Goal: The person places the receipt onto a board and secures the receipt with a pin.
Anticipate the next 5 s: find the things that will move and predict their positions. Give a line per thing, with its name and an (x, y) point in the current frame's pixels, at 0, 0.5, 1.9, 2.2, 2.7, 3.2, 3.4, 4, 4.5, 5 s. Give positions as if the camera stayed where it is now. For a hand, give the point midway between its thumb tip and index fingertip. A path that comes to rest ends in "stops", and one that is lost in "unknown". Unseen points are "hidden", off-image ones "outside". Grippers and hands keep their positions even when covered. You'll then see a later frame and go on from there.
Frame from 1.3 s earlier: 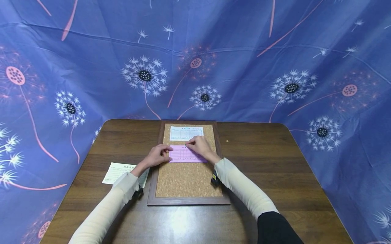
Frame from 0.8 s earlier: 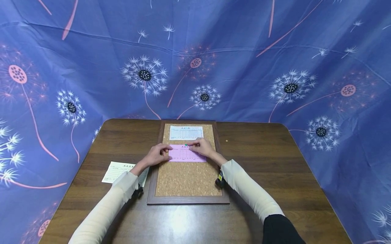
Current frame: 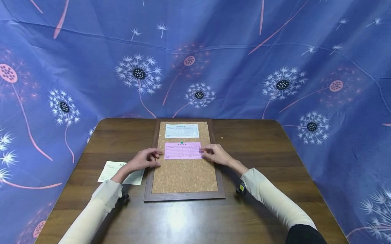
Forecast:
pale yellow receipt: (122, 173) (122, 173) (122, 173) (123, 171) (123, 172) (123, 173) (122, 171) (124, 162) (128, 154) (145, 153)
left hand: (163, 160) (145, 163) (110, 168) (111, 169) (111, 169) (112, 168) (110, 166) (110, 158) (113, 152) (133, 149)
right hand: (204, 153) (216, 156) (219, 160) (219, 160) (219, 161) (219, 160) (219, 160) (219, 161) (219, 160) (215, 156)

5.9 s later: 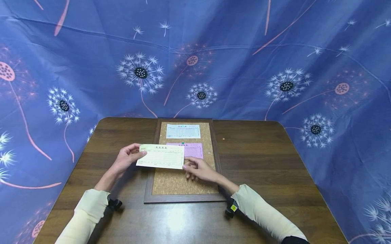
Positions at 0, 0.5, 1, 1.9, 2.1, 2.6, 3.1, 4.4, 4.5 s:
pale yellow receipt: (161, 157) (164, 159) (171, 161) (181, 166) (182, 167) (185, 170) stops
left hand: (148, 152) (151, 154) (157, 157) (164, 165) (166, 166) (168, 170) stops
right hand: (186, 164) (187, 164) (193, 163) (204, 166) (205, 168) (209, 170) stops

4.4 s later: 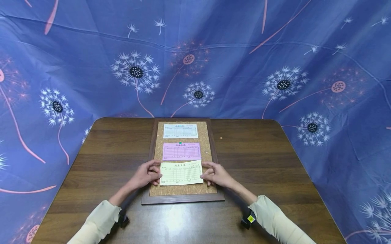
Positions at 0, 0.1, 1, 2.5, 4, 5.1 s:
left hand: (165, 171) (165, 171) (167, 178) stops
right hand: (204, 171) (205, 171) (205, 177) (225, 141) stops

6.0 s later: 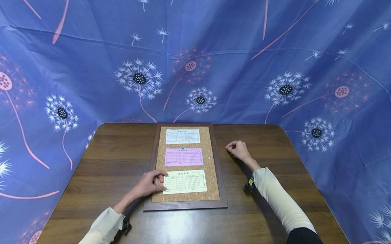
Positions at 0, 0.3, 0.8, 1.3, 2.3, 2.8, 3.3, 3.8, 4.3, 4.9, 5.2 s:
small orange pin: (226, 148) (225, 148) (224, 149) (218, 152) (190, 180) (187, 181) (188, 181) (189, 180) (187, 178) (184, 172) (183, 172)
right hand: (232, 149) (231, 150) (228, 150) (223, 154) (194, 182) (192, 183) (191, 184) (192, 184) (190, 181) (187, 174) (187, 174)

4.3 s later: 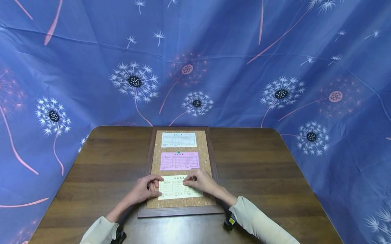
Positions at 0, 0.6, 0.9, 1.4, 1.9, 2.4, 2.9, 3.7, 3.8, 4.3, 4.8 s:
small orange pin: (183, 182) (180, 176) stops
right hand: (186, 185) (183, 179) (183, 178) stops

